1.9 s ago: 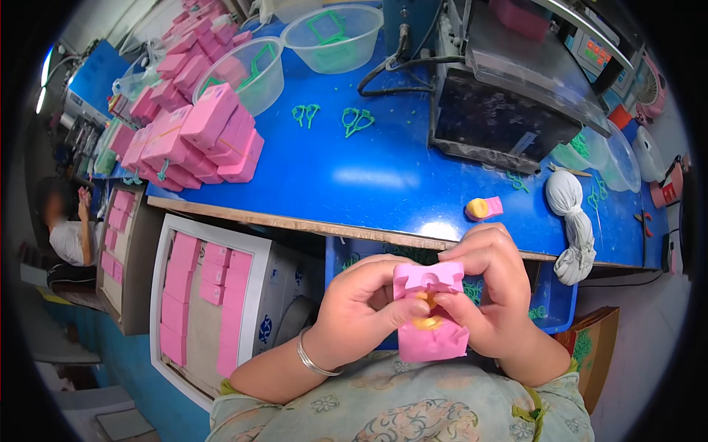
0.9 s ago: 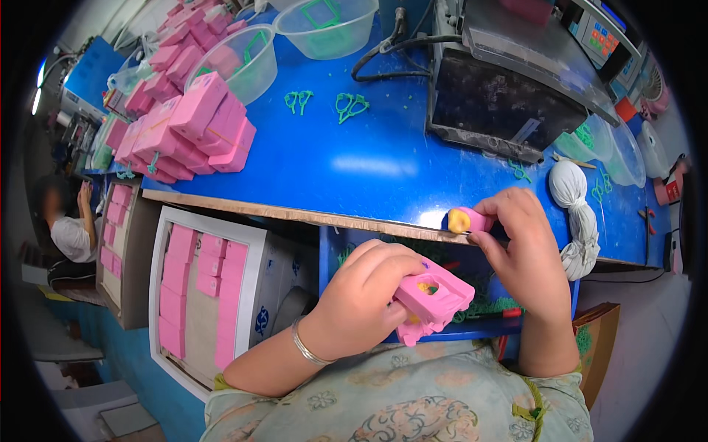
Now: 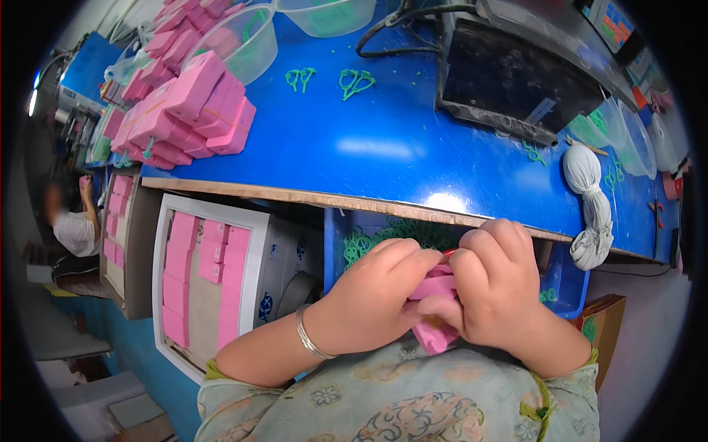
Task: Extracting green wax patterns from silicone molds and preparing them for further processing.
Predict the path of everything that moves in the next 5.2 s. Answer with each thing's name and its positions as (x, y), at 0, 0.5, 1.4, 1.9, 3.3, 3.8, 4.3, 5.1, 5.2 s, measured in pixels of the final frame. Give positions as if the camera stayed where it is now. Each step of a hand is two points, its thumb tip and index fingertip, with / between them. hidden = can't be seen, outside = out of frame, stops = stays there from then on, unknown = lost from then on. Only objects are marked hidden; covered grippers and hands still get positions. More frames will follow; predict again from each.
small pink silicone mold: (435, 304) (435, 315) (443, 288) (439, 283) (450, 282) (445, 286) (453, 278) (463, 268) (472, 260)
left hand: (425, 296)/(440, 258) (430, 311)/(438, 282) (443, 286)/(436, 250) (444, 277)/(441, 238) (440, 305)/(441, 248) (437, 305)/(439, 250) (449, 300)/(469, 232) (443, 299)/(445, 229) (443, 291)/(435, 180)
right hand: (438, 290)/(463, 270) (435, 286)/(465, 280) (446, 288)/(460, 263) (449, 282)/(450, 241) (452, 307)/(473, 248) (461, 303)/(461, 254) (490, 249)/(442, 228) (455, 303)/(454, 256) (459, 287)/(466, 239)

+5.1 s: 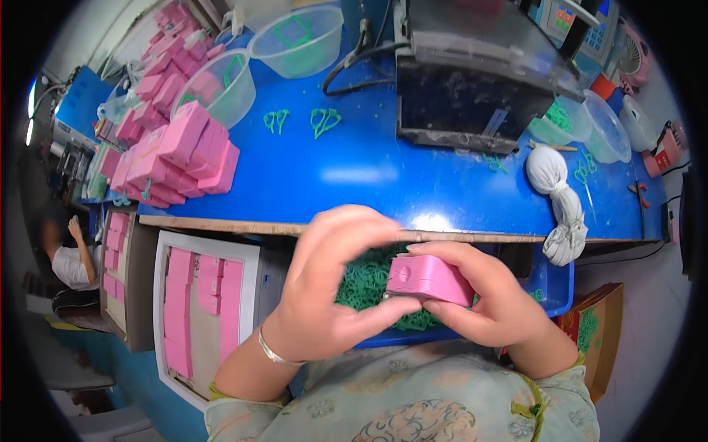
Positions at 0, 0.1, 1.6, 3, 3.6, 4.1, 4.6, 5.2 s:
small pink silicone mold: (429, 280) (437, 271) (403, 188) (484, 3) hidden hidden hidden hidden
small pink silicone mold: hidden outside outside (408, 191) (406, 191) (405, 185) (401, 189) (389, 230)
clear plastic plate: (487, 50) (487, 50) (427, 326) (502, 49) (492, 55) (479, 50) (465, 56) (468, 65)
left hand: (414, 310)/(401, 246) (414, 303)/(385, 204) (413, 244)/(384, 155) (432, 233)/(399, 143) (432, 238)/(402, 139) (423, 219)/(395, 132) (411, 218)/(389, 133) (416, 250)/(368, 188)
right hand: (426, 312)/(419, 270) (427, 297)/(428, 253) (490, 365)/(437, 323) (595, 102)/(549, 88) (574, 90)/(552, 115) (543, 70)/(523, 96) (522, 61)/(514, 95) (538, 58)/(554, 105)

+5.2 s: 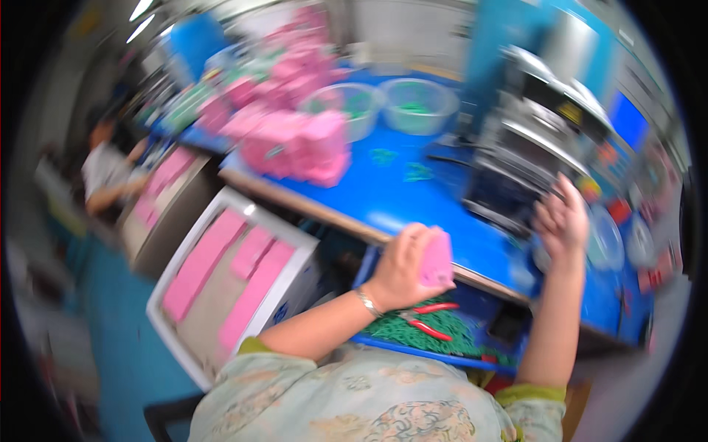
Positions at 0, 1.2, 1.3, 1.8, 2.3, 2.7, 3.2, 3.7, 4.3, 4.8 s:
small pink silicone mold: (436, 260) (232, 281) stops
clear plastic plate: (520, 171) (531, 161) (536, 174) (525, 181) (523, 182) (530, 181) (532, 172) stops
large pink silicone mold: (225, 230) (227, 227) (229, 222) (228, 230) (226, 230) (228, 231) (384, 220) (465, 214) (437, 204) (436, 211)
green rectangular wax frame: hidden hidden hidden hidden hidden hidden hidden hidden (409, 210) (415, 226)
left hand: (445, 283)/(435, 226) (237, 249)/(214, 226) (240, 243)/(218, 219) (235, 243)/(216, 231) (234, 248)/(218, 233) (231, 253)/(212, 228) (388, 299)/(398, 240) (450, 283)/(445, 212) (375, 201)/(380, 182) (407, 212)/(413, 195)
right hand: (564, 177)/(565, 210) (585, 202)/(574, 224) (586, 195)/(578, 231) (567, 193)/(551, 220) (566, 193)/(548, 218) (575, 198)/(555, 225) (392, 276)/(410, 193) (446, 244)/(467, 189) (464, 222)/(455, 201) (436, 238)/(430, 210)

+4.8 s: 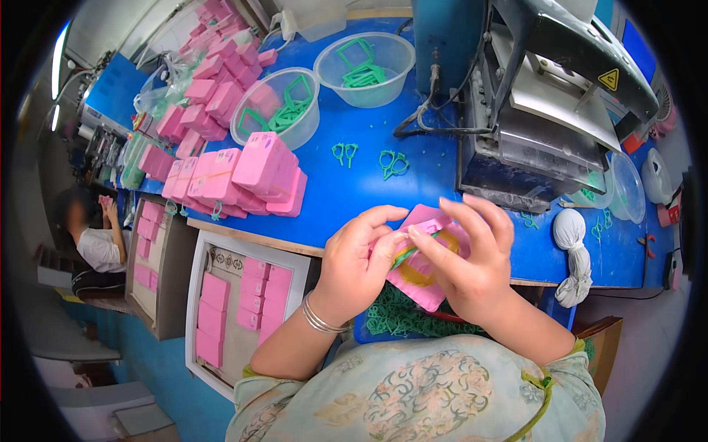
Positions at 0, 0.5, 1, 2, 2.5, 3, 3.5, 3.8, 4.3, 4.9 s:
large pink silicone mold: (426, 256) (418, 252) (413, 248) (436, 248) (438, 257) (446, 294) (463, 320) (460, 283) (461, 287) (418, 227)
green rectangular wax frame: (407, 253) (400, 253) (400, 248) (373, 115) hidden hidden hidden hidden hidden hidden
left hand: (393, 235)/(396, 211) (385, 230)/(392, 216) (381, 226)/(387, 210) (351, 124)/(364, 120) (420, 327)/(439, 244) (432, 316)/(444, 278) (436, 350)/(461, 307) (452, 318)/(460, 276) (435, 317)/(452, 275) (425, 271)/(387, 184)
right hand: (435, 258)/(421, 234) (430, 268)/(426, 241) (427, 258)/(422, 234) (466, 247)/(470, 233) (445, 269)/(453, 245) (466, 316)/(471, 277) (488, 351)/(485, 315) (468, 309)/(478, 274) (485, 310)/(474, 263) (592, 163)/(543, 173)

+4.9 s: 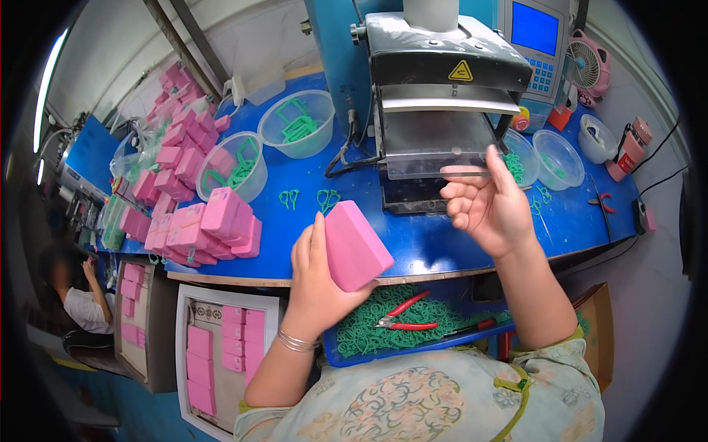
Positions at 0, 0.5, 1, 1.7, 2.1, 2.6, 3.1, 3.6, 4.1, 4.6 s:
small pink silicone mold: hidden (439, 238) (197, 343) (232, 375) stops
clear plastic plate: (439, 155) (429, 280) (404, 285) (446, 284) (421, 283) (414, 284) (411, 282) (400, 297) (439, 272) (459, 243)
large pink silicone mold: (354, 245) (307, 265) (307, 265) (324, 260) (381, 255) (404, 248) (405, 245) (403, 265) (416, 290) (452, 179)
left hand: (372, 284)/(319, 214) (416, 316)/(365, 210) (222, 365)/(198, 348) (343, 299)/(309, 234) (384, 304)/(370, 233) (392, 282)/(389, 239) (396, 287)/(386, 234) (394, 305)/(390, 252) (400, 308)/(429, 305) (391, 275)/(350, 219)
right hand: (493, 147)/(445, 171) (481, 325)/(439, 290) (464, 311)/(432, 273) (492, 310)/(464, 282) (450, 308)/(423, 295) (536, 131)/(542, 119) (537, 123)/(529, 118) (416, 326)/(393, 310) (430, 328)/(418, 321) (517, 274)/(467, 242)

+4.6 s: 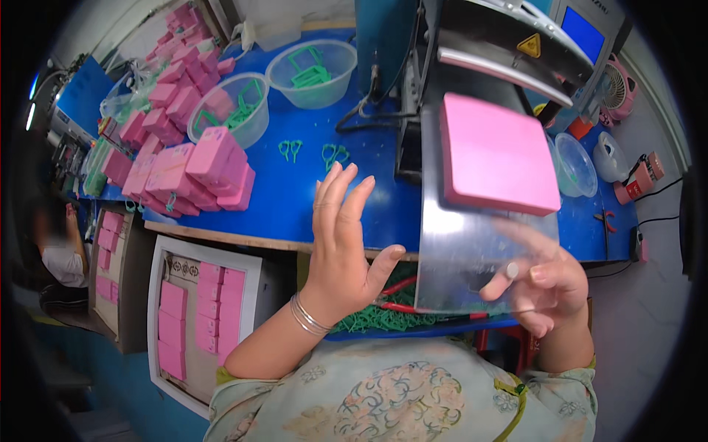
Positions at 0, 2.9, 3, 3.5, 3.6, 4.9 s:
clear plastic plate: (487, 227) (480, 126) stops
large pink silicone mold: (173, 299) (412, 241) (411, 237) (371, 228) (358, 227) (363, 233)
green rectangular wax frame: hidden hidden hidden (344, 216) (334, 214) (362, 222)
left hand: (405, 250)/(367, 178) (417, 297)/(388, 213) (411, 284)/(392, 213) (293, 220)/(308, 220) (291, 210)/(303, 216) (347, 218)/(330, 231)
right hand: (539, 271)/(490, 227) (409, 268)/(412, 171) (410, 266)/(412, 173) (409, 254)/(395, 181) (384, 259)/(408, 184) (381, 245)/(383, 233)

